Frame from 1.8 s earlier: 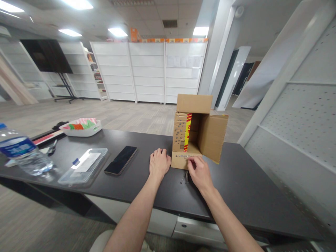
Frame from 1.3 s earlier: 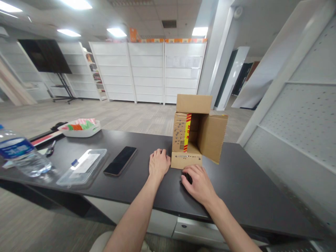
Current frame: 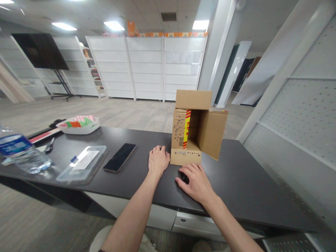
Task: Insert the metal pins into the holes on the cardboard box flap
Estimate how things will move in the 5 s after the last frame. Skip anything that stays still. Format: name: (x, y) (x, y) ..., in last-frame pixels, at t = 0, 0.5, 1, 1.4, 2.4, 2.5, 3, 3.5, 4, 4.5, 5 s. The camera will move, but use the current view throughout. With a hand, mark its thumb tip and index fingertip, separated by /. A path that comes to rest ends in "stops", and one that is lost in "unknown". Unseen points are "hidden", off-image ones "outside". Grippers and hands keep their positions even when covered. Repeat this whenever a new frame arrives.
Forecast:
thin metal pin: (180, 176) (180, 175) (184, 164) (194, 154) (186, 153) stops
right hand: (178, 178)/(178, 173) (177, 177)/(177, 173) (186, 164)/(183, 165) (196, 153)/(194, 153) (187, 154)/(185, 153) (188, 154)/(186, 153) (189, 154)/(187, 154) (189, 159)/(187, 153) (189, 160)/(186, 154) (187, 173)/(185, 169) (184, 179)/(182, 173)

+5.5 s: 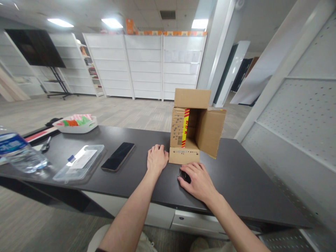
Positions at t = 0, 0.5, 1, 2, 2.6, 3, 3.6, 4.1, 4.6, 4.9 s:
thin metal pin: (182, 173) (182, 172) (183, 164) (191, 151) (189, 151) stops
right hand: (180, 178)/(180, 171) (180, 173)/(180, 172) (183, 163)/(183, 169) (195, 149)/(192, 149) (192, 151)/(190, 150) (192, 152)/(189, 152) (192, 158)/(187, 153) (191, 160)/(187, 153) (190, 165)/(185, 164) (190, 175)/(182, 172)

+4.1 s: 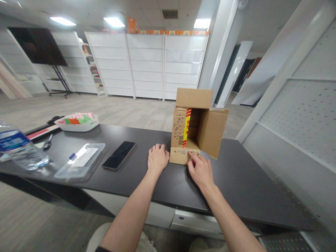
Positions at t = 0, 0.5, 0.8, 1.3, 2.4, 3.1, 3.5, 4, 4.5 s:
thin metal pin: (186, 172) (186, 172) (186, 172) (185, 171) (195, 152) (193, 152) (192, 152) stops
right hand: (191, 160)/(188, 153) (191, 165)/(186, 164) (191, 175)/(183, 172) (189, 173)/(185, 175) (198, 152)/(200, 152) (196, 154)/(196, 153) (195, 154)/(192, 154) (194, 156)/(190, 154) (194, 158)/(190, 154)

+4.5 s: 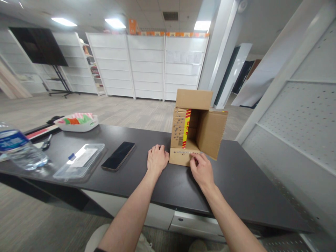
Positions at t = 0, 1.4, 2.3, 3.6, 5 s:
right hand: (193, 159)/(189, 155) (188, 161)/(184, 155) (180, 163)/(178, 154) (189, 160)/(188, 155) (179, 155)/(178, 152)

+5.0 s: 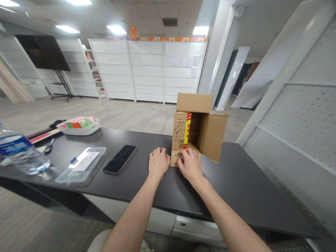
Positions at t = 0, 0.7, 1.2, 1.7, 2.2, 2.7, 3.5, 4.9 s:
thin metal pin: (178, 154) (177, 155) (178, 154) (176, 170) (173, 174) stops
right hand: (181, 158)/(179, 155) (179, 154)/(180, 155) (180, 152)/(179, 154) (179, 171)/(177, 174) (177, 177)/(175, 179) (174, 178)/(173, 181) (180, 162)/(178, 162) (181, 157)/(179, 156)

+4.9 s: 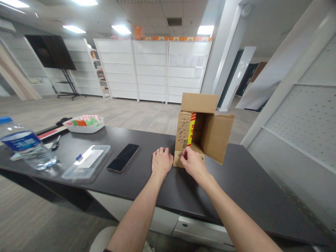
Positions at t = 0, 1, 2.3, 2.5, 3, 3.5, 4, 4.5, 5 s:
thin metal pin: (183, 155) (180, 176) stops
right hand: (184, 157)/(183, 156) (184, 180)/(181, 182) (182, 180)/(178, 180) (181, 180)/(178, 180) (181, 179)/(179, 180) (186, 162)/(185, 158) (186, 159)/(184, 157) (186, 159)/(185, 157) (185, 159)/(185, 159)

